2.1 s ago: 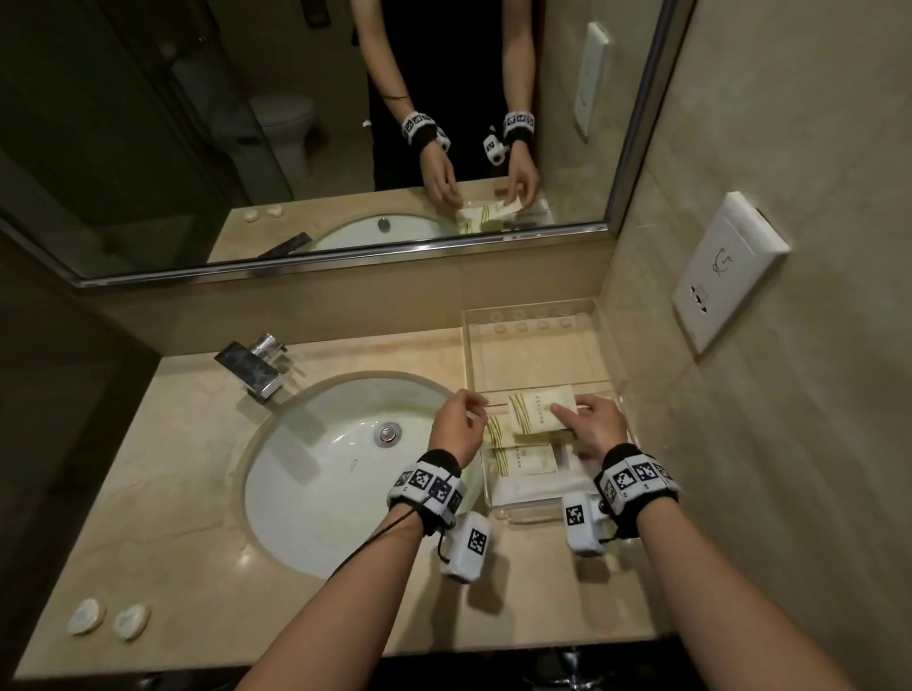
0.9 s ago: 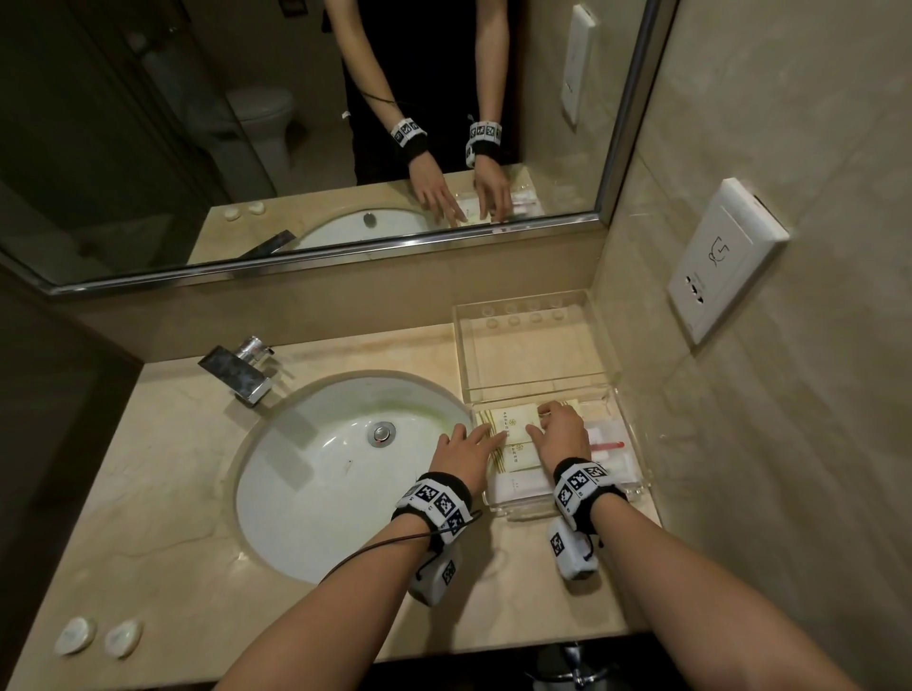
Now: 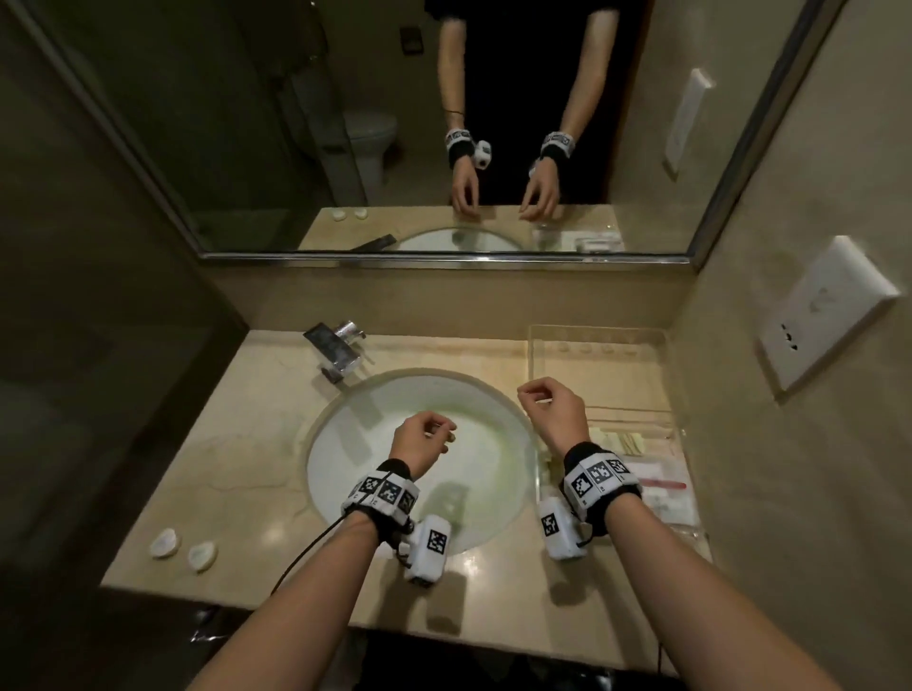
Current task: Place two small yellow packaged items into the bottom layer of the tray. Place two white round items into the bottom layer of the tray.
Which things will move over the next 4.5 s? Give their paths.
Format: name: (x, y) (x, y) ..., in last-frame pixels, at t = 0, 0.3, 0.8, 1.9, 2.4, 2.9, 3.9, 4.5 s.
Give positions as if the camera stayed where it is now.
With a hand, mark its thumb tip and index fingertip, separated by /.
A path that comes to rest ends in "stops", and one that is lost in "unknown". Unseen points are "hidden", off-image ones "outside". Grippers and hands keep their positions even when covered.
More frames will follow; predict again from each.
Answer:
white round item: (164, 543) (164, 543) (164, 543) (164, 535) (284, 415) (461, 376) (604, 402) (590, 397)
white round item: (201, 556) (201, 556) (201, 556) (203, 542) (321, 401) (502, 385) (629, 396) (667, 413)
left hand: (446, 426)/(451, 429) (319, 460)/(326, 460) (157, 561)/(149, 554) (173, 546)/(159, 528) (290, 431)/(280, 407) (467, 398)/(468, 366) (618, 382)/(612, 396) (608, 395)/(608, 398)
right hand: (525, 395)/(523, 393) (384, 415)/(380, 416) (222, 495)/(221, 498) (185, 563)/(196, 532) (299, 418)/(314, 396) (488, 397)/(498, 373) (628, 408)/(633, 389) (659, 411)/(672, 408)

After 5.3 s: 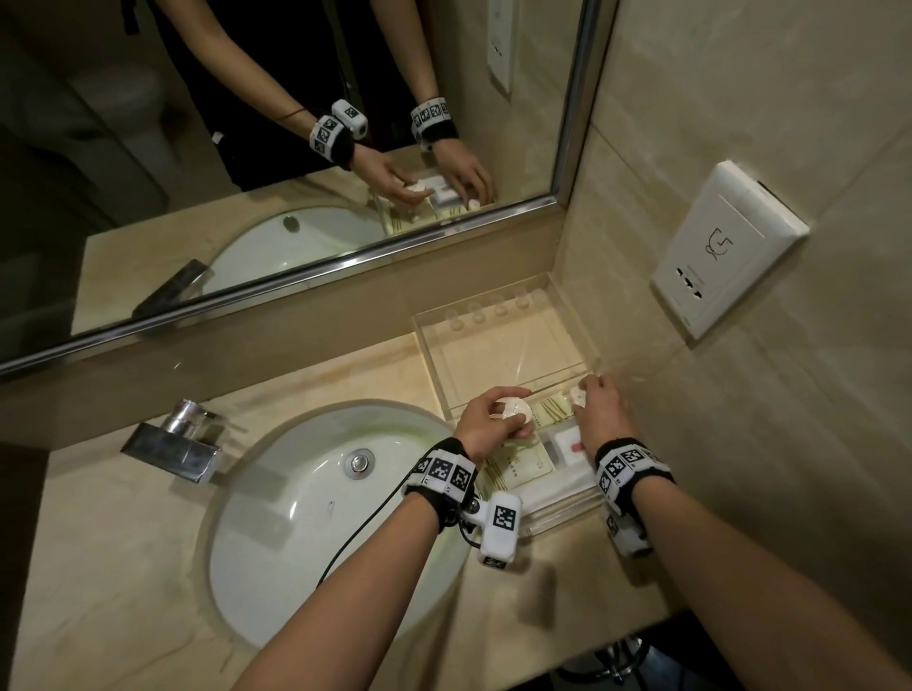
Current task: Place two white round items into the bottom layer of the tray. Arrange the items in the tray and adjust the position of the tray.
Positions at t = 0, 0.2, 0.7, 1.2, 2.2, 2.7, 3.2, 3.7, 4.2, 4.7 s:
white round item: (514, 410) (521, 411) (566, 395) (562, 408) stops
left hand: (524, 420)/(529, 396) (519, 422)/(516, 399) (540, 417)/(533, 395) (546, 421)/(557, 411) (549, 424)/(565, 397) (481, 469)/(480, 459) (493, 458)/(508, 436) (496, 456)/(505, 433) (501, 462)/(501, 438) (509, 507)/(511, 498)
right hand: (572, 430)/(582, 393) (570, 426)/(580, 390) (572, 392)/(577, 391) (573, 407)/(581, 403) (597, 415)/(592, 390) (568, 483)/(568, 466) (527, 456)/(545, 445) (539, 462)/(547, 462) (541, 466)/(555, 455) (539, 474)/(545, 464)

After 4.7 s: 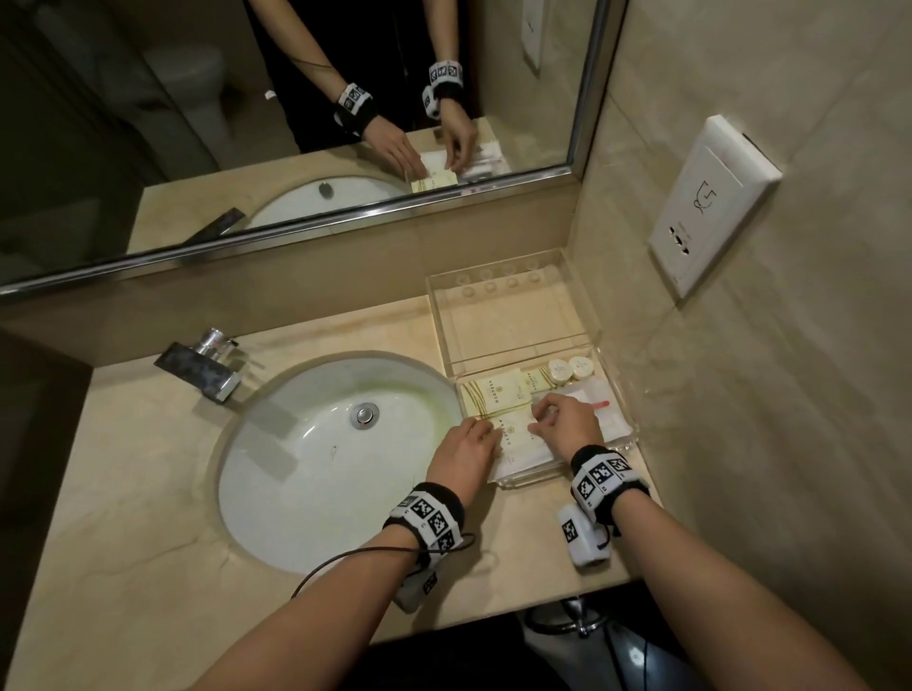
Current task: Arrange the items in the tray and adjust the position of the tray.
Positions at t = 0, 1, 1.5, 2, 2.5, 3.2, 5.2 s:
left hand: (494, 453)/(498, 449) (523, 450)/(536, 422) (527, 431)/(520, 391) (519, 423)/(513, 385) (512, 444)/(512, 420) (472, 442)/(492, 392) (484, 478)/(480, 446)
right hand: (528, 430)/(533, 420) (570, 442)/(581, 424) (542, 427)/(552, 396) (532, 398)/(551, 371) (554, 421)/(564, 396) (501, 451)/(504, 419) (589, 452)/(593, 445)

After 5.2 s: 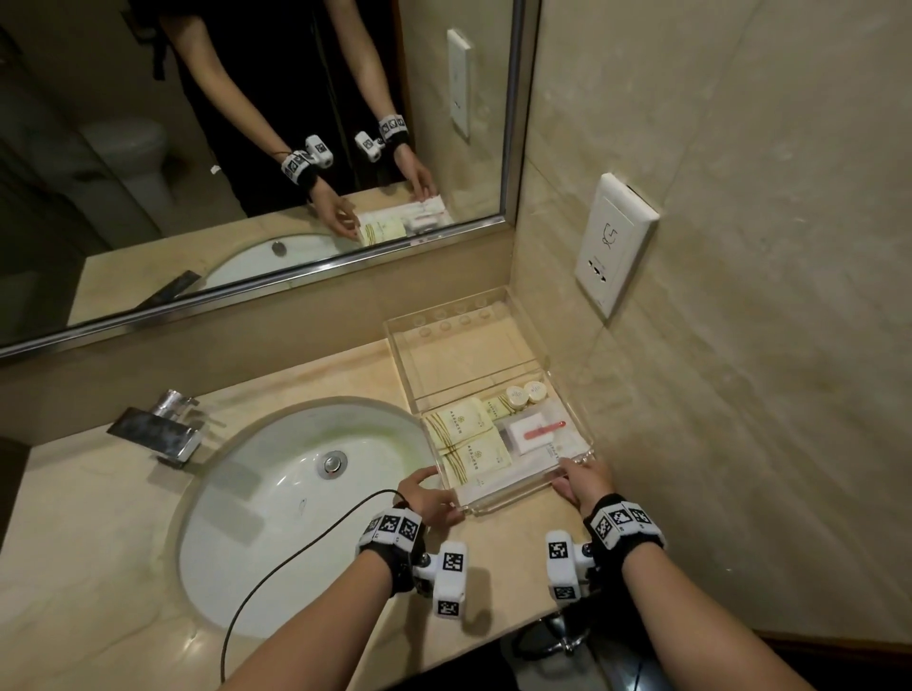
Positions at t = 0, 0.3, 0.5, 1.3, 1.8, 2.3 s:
clear acrylic drawer tray: (504, 442) (503, 435) (501, 430) (498, 422) (482, 387) (476, 375)
left hand: (457, 505)/(450, 475) (451, 496)/(444, 462) (447, 491)/(436, 461) (449, 476)/(437, 448) (427, 431)/(427, 441) (439, 435)/(446, 433)
right hand: (551, 469)/(554, 462) (557, 464)/(561, 458) (553, 459)/(558, 453) (550, 442)/(552, 443) (531, 409)/(530, 416) (527, 407)/(528, 407)

